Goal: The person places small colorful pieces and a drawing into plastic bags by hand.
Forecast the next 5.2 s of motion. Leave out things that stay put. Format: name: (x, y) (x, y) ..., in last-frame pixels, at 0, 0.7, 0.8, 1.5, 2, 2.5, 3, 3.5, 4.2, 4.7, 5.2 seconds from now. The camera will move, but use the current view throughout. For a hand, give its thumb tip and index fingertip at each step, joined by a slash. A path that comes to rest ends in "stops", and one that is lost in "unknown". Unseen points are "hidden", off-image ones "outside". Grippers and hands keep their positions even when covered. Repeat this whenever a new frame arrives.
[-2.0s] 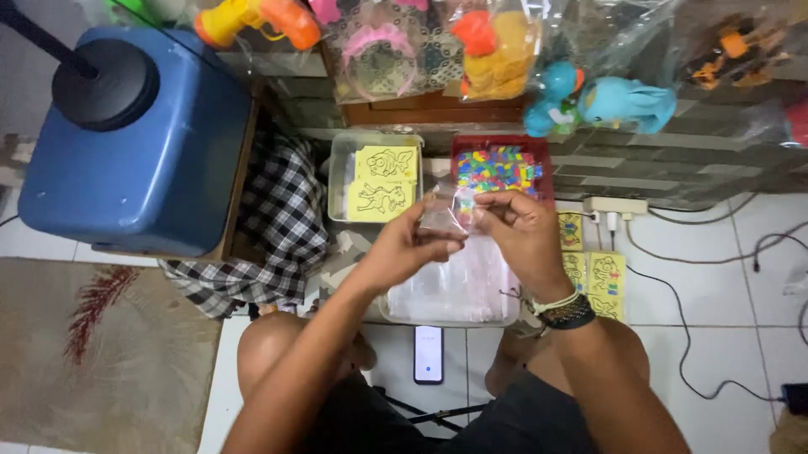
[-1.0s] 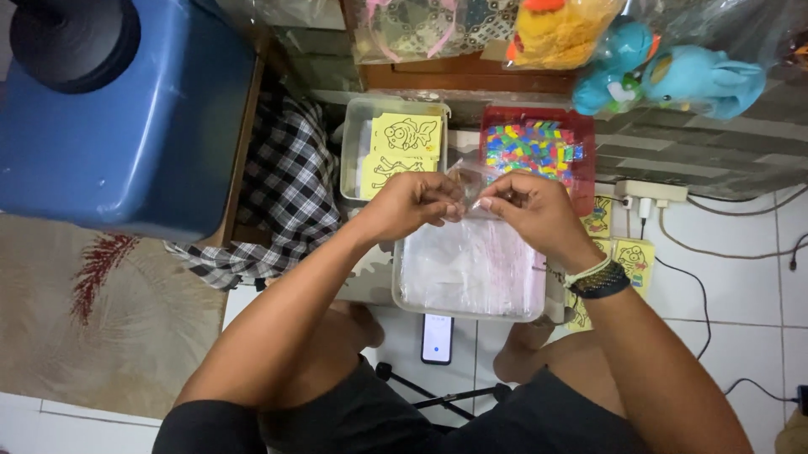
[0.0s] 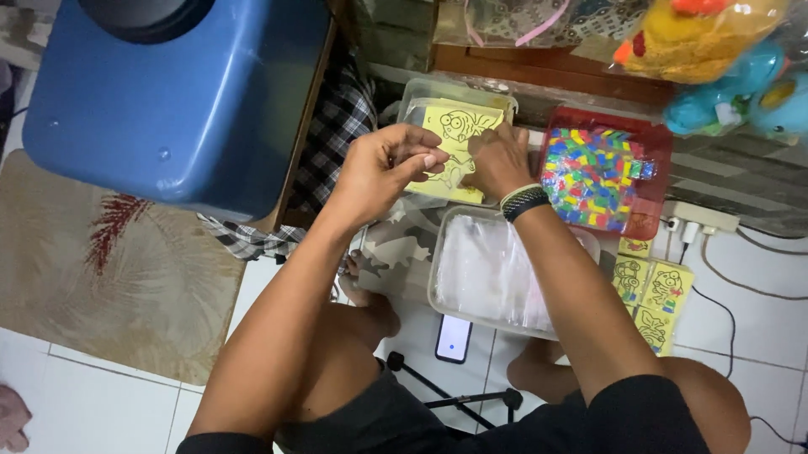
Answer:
clear plastic bag: (452, 161) (473, 171) (486, 171) (553, 215) (548, 208) (552, 219) (556, 230) (565, 216) (558, 221) (565, 206) (553, 176)
yellow deer drawing card: (451, 175) (512, 176) (553, 177) (688, 212) (687, 209) (657, 233) (585, 244) (591, 234) (573, 247) (574, 225) (547, 203)
left hand: (431, 160)/(438, 142) (452, 164)/(459, 145) (463, 168)/(471, 147) (530, 225)/(541, 212) (531, 231)/(543, 216) (538, 237)/(550, 224) (527, 234)/(535, 219) (541, 224)/(547, 213) (551, 225)/(554, 217) (531, 223)/(540, 210) (514, 201)/(514, 195)
right hand: (458, 181)/(473, 153) (535, 175)/(543, 168) (581, 178)/(586, 174) (683, 188)/(698, 182) (699, 184)/(706, 176) (652, 201)/(661, 186) (592, 216)/(591, 203) (613, 209)/(612, 202) (587, 228)/(586, 217) (598, 206)/(595, 203) (634, 189)/(630, 180)

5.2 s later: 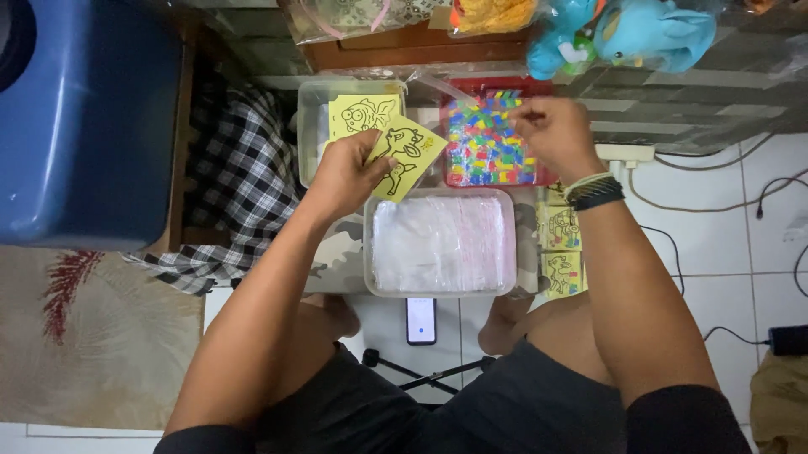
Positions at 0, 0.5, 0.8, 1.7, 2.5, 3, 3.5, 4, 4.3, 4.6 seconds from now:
clear plastic bag: (420, 134) (419, 133) (413, 133) (413, 131) (438, 149) (436, 156) stops
yellow deer drawing card: (404, 159) (404, 157) (400, 157) (399, 156) (421, 169) (422, 173) (423, 177) (422, 173) stops
strip of small colorful pieces: hidden hidden hidden (499, 134) (495, 112) (471, 135) (448, 155) (450, 170) stops
left hand: (392, 166)/(391, 161) (387, 166)/(388, 163) (385, 168)/(388, 161) (385, 165)/(389, 159) (405, 176)/(406, 173) (408, 184)/(410, 178) (416, 188)/(417, 179) (414, 185)/(417, 175) stops
right hand: (513, 129)/(507, 121) (497, 150)/(486, 132) (491, 153)/(472, 114) (502, 133)/(498, 123) (512, 113)/(515, 103) (486, 130)/(490, 119) (454, 150)/(453, 137) (457, 150)/(456, 127) (458, 150)/(460, 132) (456, 143)/(455, 141)

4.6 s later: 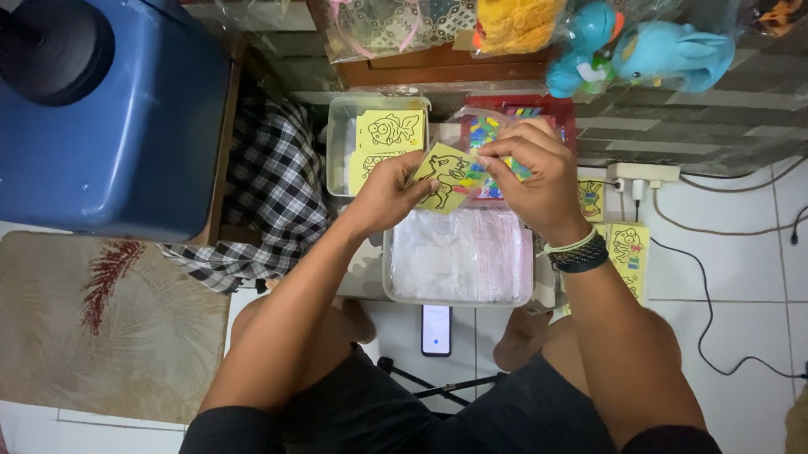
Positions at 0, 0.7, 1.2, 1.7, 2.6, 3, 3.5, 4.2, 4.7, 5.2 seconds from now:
clear plastic bag: (457, 164) (406, 115) (407, 117) (407, 118) (414, 118) (446, 145) (466, 169) (462, 182) (453, 169) (449, 170)
yellow deer drawing card: (446, 178) (401, 135) (402, 139) (403, 139) (410, 141) (434, 162) (455, 184) (453, 194) (447, 182) (444, 184)
strip of small colorful pieces: (472, 178) (410, 136) (410, 140) (409, 139) (415, 139) (440, 162) (457, 187) (458, 198) (450, 190) (438, 204)
thin wooden stick: hidden hidden hidden hidden (455, 166) (514, 125) (492, 141) hidden hidden hidden
left hand: (435, 188)/(440, 180) (390, 144)/(396, 137) (389, 146)/(394, 141) (393, 148)/(395, 145) (399, 148)/(402, 146) (419, 170)/(418, 168) (432, 193)/(429, 193) (443, 197)/(440, 200) (445, 193)/(448, 181) (436, 169)/(440, 168)
right hand: (479, 154)/(478, 152) (474, 181)/(460, 174) (463, 197)/(441, 182) (452, 165)/(451, 162) (464, 153)/(463, 150) (540, 113)/(546, 121) (500, 138)/(504, 144) (467, 160)/(470, 160) (465, 167)/(468, 167) (461, 165)/(468, 143)

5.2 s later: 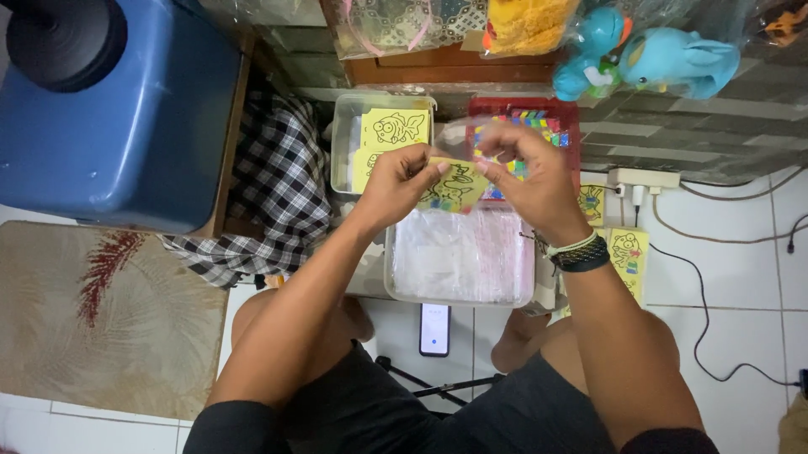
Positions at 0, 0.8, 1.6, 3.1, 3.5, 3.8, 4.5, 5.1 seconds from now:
left hand: (445, 169)/(449, 168) (432, 147)/(435, 129) (436, 155)/(422, 100) (438, 161)/(448, 140) (441, 164)/(447, 140) (439, 163)/(445, 144) (439, 162)/(438, 156) (434, 159)/(424, 164)
right hand: (472, 166)/(479, 144) (489, 146)/(485, 160) (488, 149)/(493, 149) (473, 160)/(473, 138) (479, 154)/(483, 139) (479, 155)/(483, 142) (483, 156)/(486, 156) (483, 159)/(491, 149)

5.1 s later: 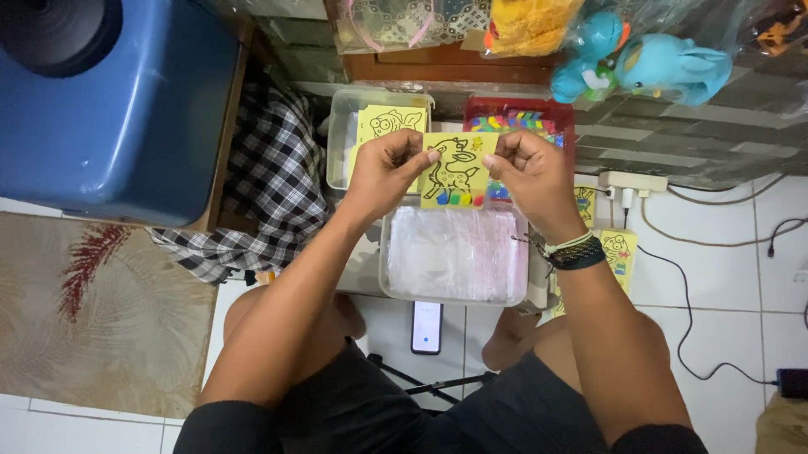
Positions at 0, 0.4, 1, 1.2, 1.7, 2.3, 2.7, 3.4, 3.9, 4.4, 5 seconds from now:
clear plastic bag: (457, 169) (463, 161) (501, 159) (549, 162) (671, 175) (695, 207) (632, 285) (618, 279) stops
yellow deer drawing card: (457, 169) (463, 161) (501, 159) (549, 162) (671, 175) (695, 207) (632, 285) (618, 279) stops
strip of small colorful pieces: (460, 199) (466, 192) (502, 192) (537, 196) (643, 197) (664, 239) (620, 311) (608, 305) (608, 305) (608, 305) hidden
clear plastic bag: hidden hidden hidden hidden hidden hidden hidden hidden hidden (428, 247) (430, 227)
left hand: (434, 156)/(424, 162) (438, 166)/(432, 161) (454, 170)/(451, 158) (450, 196)/(453, 187) (424, 261)/(439, 237) (435, 268)/(444, 245) (431, 269)/(437, 241) (429, 268)/(436, 242) (427, 270)/(432, 243) (435, 263)/(435, 231) (425, 226)/(431, 221)
right hand: (483, 158)/(492, 148) (491, 152)/(500, 145) (520, 159)/(527, 151) (555, 166)/(559, 161) (671, 171)/(679, 164) (687, 220)/(694, 223) (632, 300)/(636, 297) (582, 315)/(598, 332) (561, 306)/(552, 309) (569, 308)/(570, 315) (744, 188)/(760, 169)

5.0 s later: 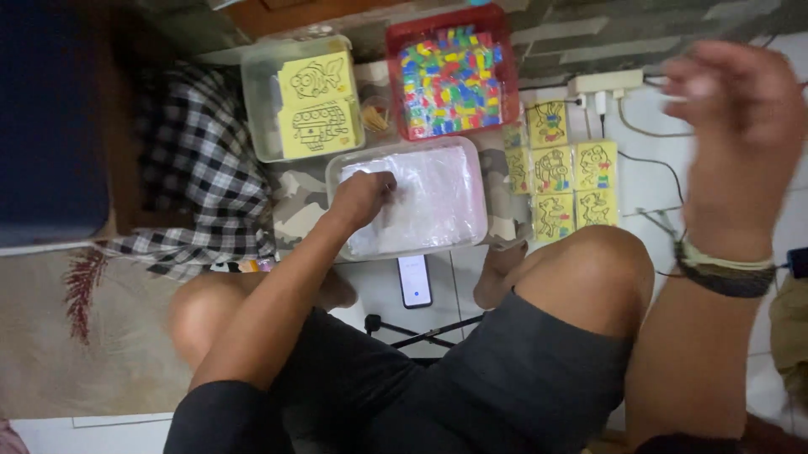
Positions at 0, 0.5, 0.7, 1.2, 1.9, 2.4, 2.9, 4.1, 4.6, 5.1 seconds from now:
clear plastic bag: (389, 197) (376, 139) (370, 126) (369, 105) (378, 112) (386, 117) (301, 51) (234, 62) (237, 56) (227, 40)
yellow bus drawing card: (317, 129) (317, 129) (317, 129) (317, 129) (317, 129) (317, 129) (317, 129) hidden hidden (339, 119)
left hand: (382, 197)/(388, 190) (364, 170)/(369, 157) (346, 146)/(353, 117) (372, 139)/(369, 99) (375, 137)/(376, 123) (377, 148)/(383, 128) (293, 101)/(295, 87) (238, 111)/(234, 95) (246, 108)/(237, 88) (241, 98)/(235, 77)
right hand: (695, 83)/(709, 54) (400, 172)/(413, 87) (398, 114)/(419, 89) (406, 101)/(412, 89) (381, 139)/(383, 90) (399, 125)/(399, 119) (409, 124)/(402, 112) (329, 119)/(352, 109) (338, 118)/(357, 95) (372, 110)/(366, 103)

